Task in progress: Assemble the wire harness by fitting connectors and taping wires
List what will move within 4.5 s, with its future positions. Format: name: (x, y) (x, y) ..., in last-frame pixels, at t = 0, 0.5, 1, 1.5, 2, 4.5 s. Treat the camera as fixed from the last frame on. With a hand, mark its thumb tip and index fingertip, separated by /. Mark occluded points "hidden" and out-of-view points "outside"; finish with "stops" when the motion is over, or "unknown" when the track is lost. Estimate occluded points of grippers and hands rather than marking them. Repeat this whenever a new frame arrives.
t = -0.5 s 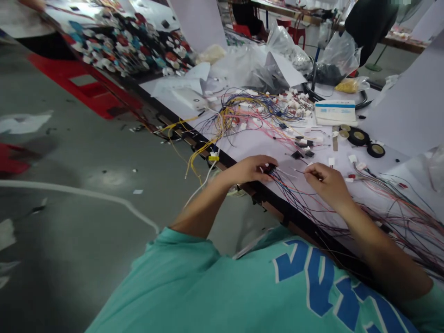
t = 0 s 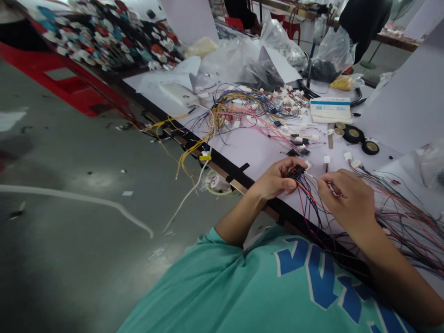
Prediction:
multicolored wire harness with black connector: (336, 231) (335, 235) (336, 236) (338, 240) (346, 222) (316, 201)
short thin wire with white connector: (326, 183) (327, 186) (327, 185) (323, 187) (325, 174) (308, 168)
left hand: (298, 185)/(305, 169) (304, 187)/(310, 172) (310, 190)/(314, 174) (315, 197)/(316, 177) (307, 166)/(311, 154) (310, 163)/(306, 157)
right hand: (321, 179)/(317, 189) (323, 181)/(319, 191) (326, 181)/(322, 192) (323, 181)/(321, 193) (338, 184)/(336, 195) (442, 275)/(431, 270)

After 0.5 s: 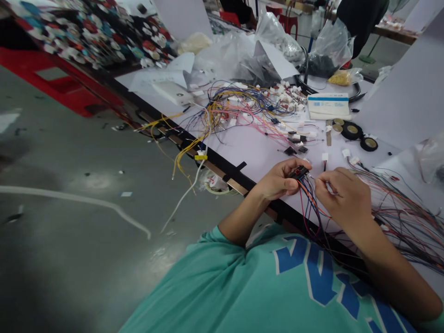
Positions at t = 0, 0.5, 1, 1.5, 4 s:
multicolored wire harness with black connector: (333, 233) (334, 234) (336, 237) (344, 220) (315, 198)
short thin wire with white connector: (325, 184) (325, 182) (321, 185) (323, 171) (306, 166)
left hand: (300, 185)/(308, 170) (306, 189)/(311, 172) (312, 195)/(314, 175) (304, 163)/(308, 152) (308, 160)/(304, 154)
right hand: (321, 179)/(316, 189) (324, 178)/(319, 190) (320, 178)/(318, 191) (336, 181)/(334, 193) (439, 270)/(429, 265)

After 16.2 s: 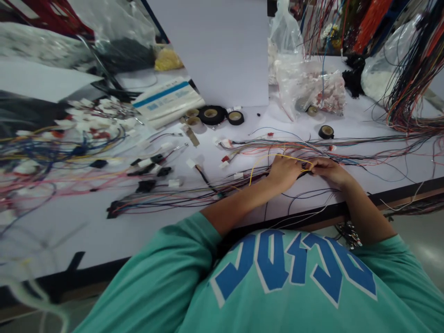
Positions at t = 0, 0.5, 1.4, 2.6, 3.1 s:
multicolored wire harness with black connector: (236, 186) (237, 185) (245, 182) (233, 193) (142, 235)
yellow wire: (279, 155) (274, 181) (285, 162) stops
left hand: (296, 168)/(296, 172) (303, 181)/(303, 183) unknown
right hand: (309, 171)/(309, 171) (305, 174)/(296, 176) (309, 166)/(305, 162) (115, 185)/(111, 193) (63, 204)/(74, 216)

